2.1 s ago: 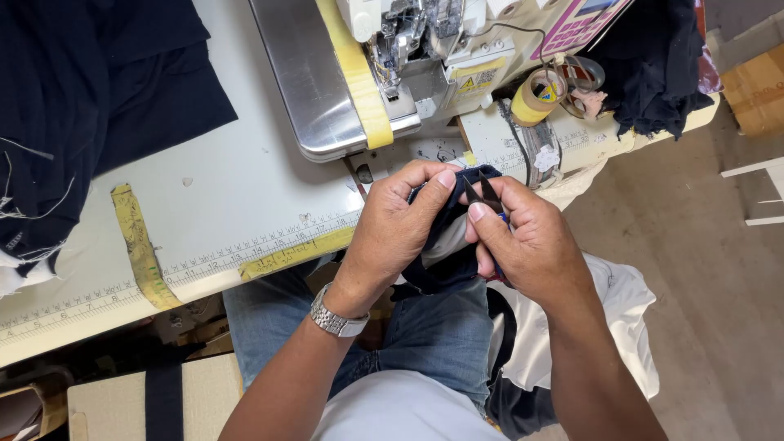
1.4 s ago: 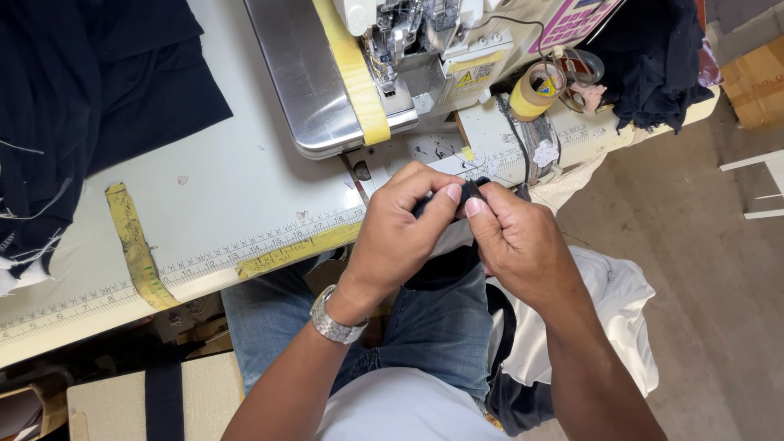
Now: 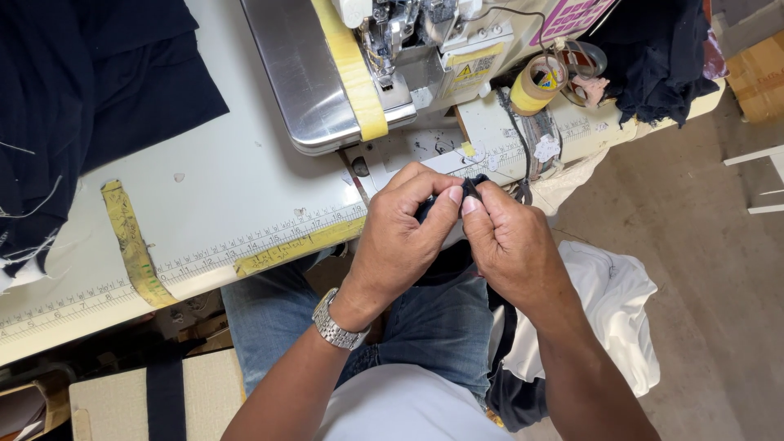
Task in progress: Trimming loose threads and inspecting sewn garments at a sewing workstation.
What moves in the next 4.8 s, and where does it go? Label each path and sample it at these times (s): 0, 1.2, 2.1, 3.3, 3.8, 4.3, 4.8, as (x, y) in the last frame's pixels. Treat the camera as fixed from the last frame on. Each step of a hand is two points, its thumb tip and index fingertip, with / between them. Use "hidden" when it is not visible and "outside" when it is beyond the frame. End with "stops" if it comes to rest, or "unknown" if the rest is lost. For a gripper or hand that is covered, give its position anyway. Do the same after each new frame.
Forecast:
white shirt with navy trim: (451, 251) (464, 241) (420, 239) (443, 264) (452, 265) (493, 271) (485, 273)
blue-handled thread snips: hidden (554, 189) (457, 218) (505, 235) (514, 226) (553, 237) (578, 243)
left hand: (455, 185)/(468, 188) (451, 207)/(459, 204) (421, 183)/(435, 183) (463, 215)/(471, 183) (462, 219)/(453, 216) (487, 308)/(481, 308) (483, 256)/(493, 264)
right hand: (475, 197)/(465, 221) (521, 185)/(517, 188) (446, 203)/(429, 202) (506, 196)/(488, 224) (475, 243)/(482, 230) (511, 261)/(526, 245) (544, 250)/(545, 228)

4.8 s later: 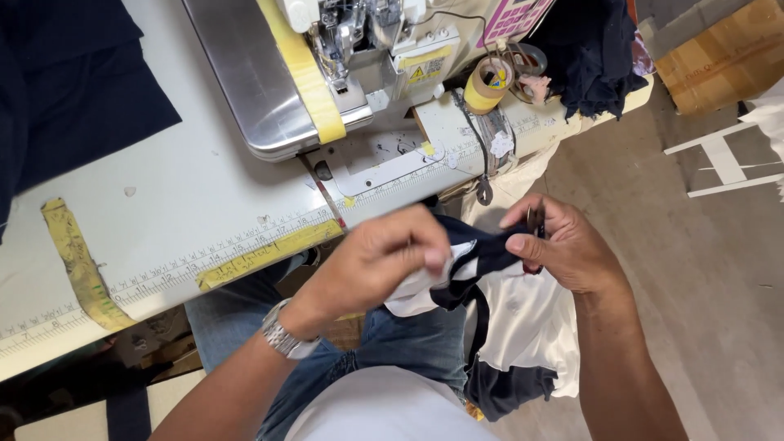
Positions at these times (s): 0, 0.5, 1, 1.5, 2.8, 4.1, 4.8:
white shirt with navy trim: (451, 267) (473, 271) (474, 257) (445, 241) (377, 238) (364, 251) (369, 259)
blue-handled thread snips: (535, 233) (510, 293) (521, 263) (501, 247) (425, 239) (409, 235) (491, 238)
left hand: (445, 250)/(455, 257) (476, 265)/(472, 215) (476, 263)/(482, 261) (446, 247)/(453, 246) (376, 187)/(391, 182) (369, 193)/(386, 200) (373, 224)/(377, 226)
right hand: (506, 242)/(506, 221) (503, 242)/(497, 239) (510, 235)/(502, 238) (494, 235)/(490, 223) (418, 230)/(397, 217) (399, 229)/(387, 227) (502, 196)/(510, 205)

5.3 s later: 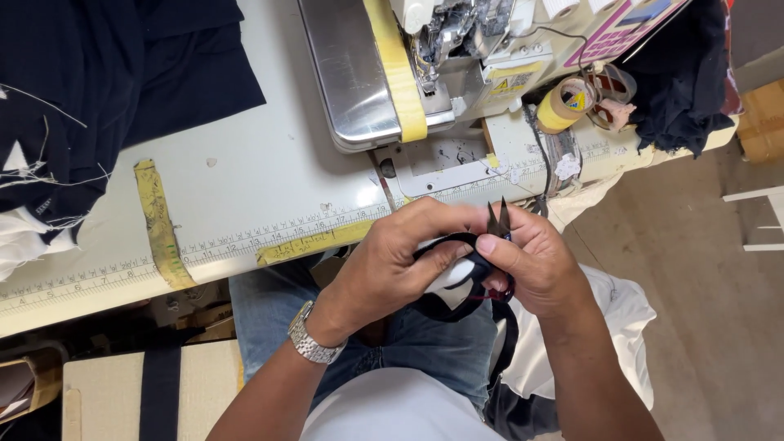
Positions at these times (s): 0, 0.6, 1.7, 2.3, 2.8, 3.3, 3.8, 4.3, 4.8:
white shirt with navy trim: (453, 279) (459, 282) (442, 279) (430, 271) (488, 294) (525, 288) (498, 301) (473, 275) (452, 263)
blue-handled thread snips: (500, 239) (494, 296) (554, 246) (558, 260) (561, 268) (593, 260) (562, 260) (558, 278) (492, 268)
left hand: (470, 242)/(489, 209) (478, 239)/(470, 211) (448, 261)/(450, 255) (421, 236)/(426, 234) (518, 227)/(516, 228) (508, 246)/(512, 256) (512, 265)/(520, 248) (470, 220)/(473, 221) (470, 213)/(472, 212)
right hand: (479, 243)/(466, 233) (483, 235)/(477, 237) (561, 224)/(544, 234) (529, 250)/(522, 241) (536, 276)/(533, 253) (571, 274)/(557, 221) (521, 258)/(512, 259) (569, 249)/(549, 235) (479, 252)/(465, 248)

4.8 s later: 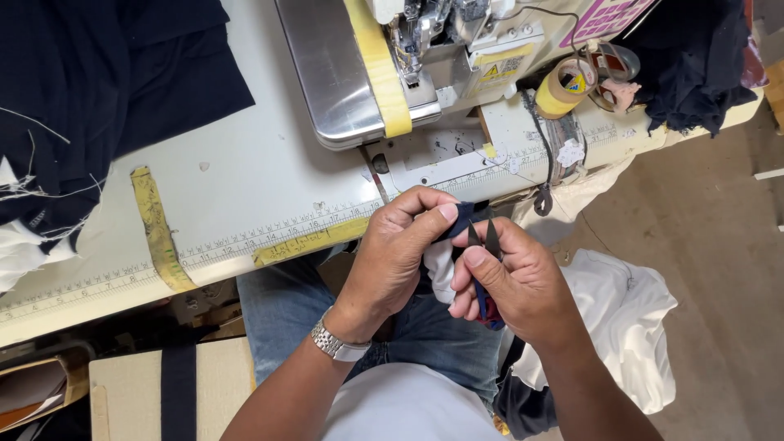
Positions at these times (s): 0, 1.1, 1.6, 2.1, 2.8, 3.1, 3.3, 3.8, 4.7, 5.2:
white shirt with navy trim: (441, 260) (411, 237) (415, 242) (415, 243) (428, 260) (435, 267) (432, 273) (447, 281) (493, 329) (486, 301)
blue-handled thread snips: (485, 263) (454, 238) (455, 242) (452, 241) (462, 261) (500, 250) (502, 257) (506, 239) (513, 274) hidden
left hand: (458, 208)/(461, 206) (423, 189)/(437, 197) (424, 190)/(437, 197) (432, 196)/(443, 205) (429, 218)/(448, 206) (454, 226)/(465, 191) (458, 222)/(470, 212) (477, 222)/(480, 218) (453, 316)/(444, 309) (464, 280)/(469, 290)
right hand: (470, 247)/(457, 243) (436, 221)/(424, 223) (438, 225)/(425, 227) (436, 218)/(427, 226) (448, 245)/(439, 268) (500, 216)/(487, 241) (499, 224)/(486, 248) (471, 265)/(479, 221) (487, 298)/(484, 282) (483, 283)/(473, 249)

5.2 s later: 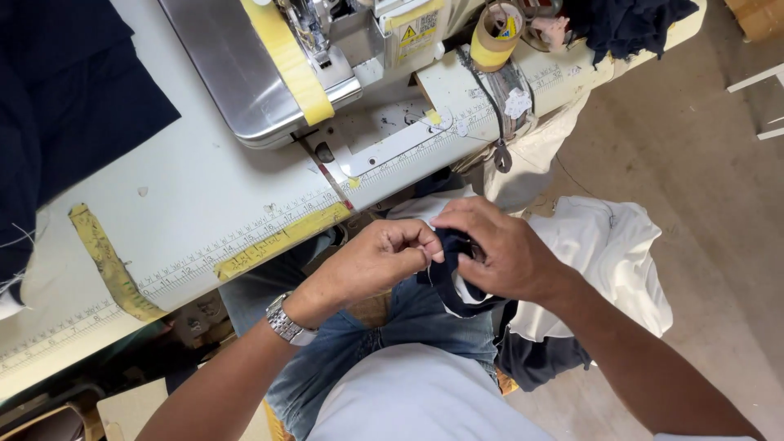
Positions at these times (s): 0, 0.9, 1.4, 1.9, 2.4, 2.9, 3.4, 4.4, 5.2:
white shirt with navy trim: (456, 272) (455, 268) (473, 258) (463, 259) (469, 266) (468, 257) (473, 264) (478, 247) (467, 253)
blue-handled thread snips: hidden hidden (518, 208) (546, 202) (520, 237) (517, 211) (509, 204) (552, 186) (587, 213)
left hand: (427, 256)/(435, 264) (442, 167)/(458, 155) (455, 241)/(457, 231) (447, 240)/(452, 237) (468, 242)/(472, 233) (451, 238)/(448, 221) (469, 231)/(466, 222) (465, 236)/(452, 206) (439, 222)/(444, 204)
right hand: (452, 254)/(435, 223) (442, 261)/(427, 220) (517, 173)/(497, 192) (509, 191)/(506, 204) (492, 246)/(485, 257) (497, 201)/(491, 199) (491, 186)/(487, 182) (533, 158)/(535, 154) (469, 215)/(466, 204)

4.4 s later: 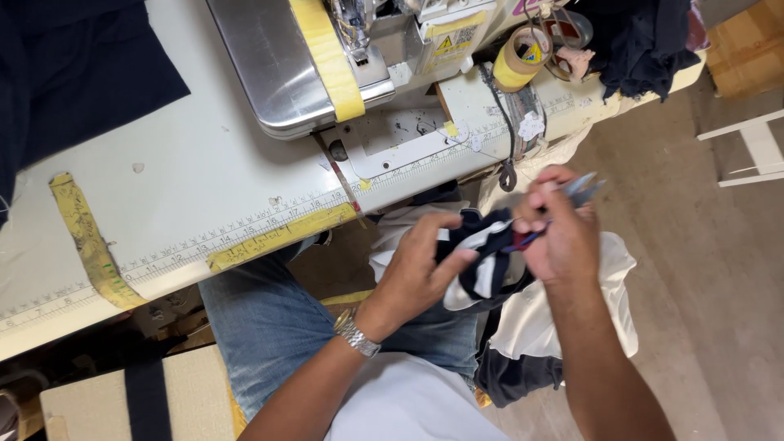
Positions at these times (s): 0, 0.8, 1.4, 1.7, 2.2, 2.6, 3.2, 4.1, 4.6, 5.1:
white shirt with navy trim: (480, 263) (469, 268) (553, 259) (509, 234) (420, 249) (427, 254) (419, 246) (381, 248) stops
blue-handled thread snips: (557, 211) (593, 241) (630, 273) (638, 227) (529, 220) (498, 196) (521, 171) (432, 222) stops
left hand: (470, 251)/(460, 220) (447, 235)/(453, 218) (528, 249)/(529, 242) (456, 216)/(457, 223) (415, 199)/(424, 194) (421, 209)/(432, 201) (412, 227)/(419, 212) (380, 169)/(399, 164) (385, 173)/(404, 167) (385, 177)/(401, 173)
right hand: (542, 182)/(544, 178) (473, 231)/(470, 219) (661, 227)/(640, 227) (630, 199)/(625, 203) (537, 196)/(518, 196) (471, 200)/(462, 181) (471, 186)/(486, 171) (421, 209)/(398, 200) (418, 209)/(397, 203) (415, 208)/(396, 204)

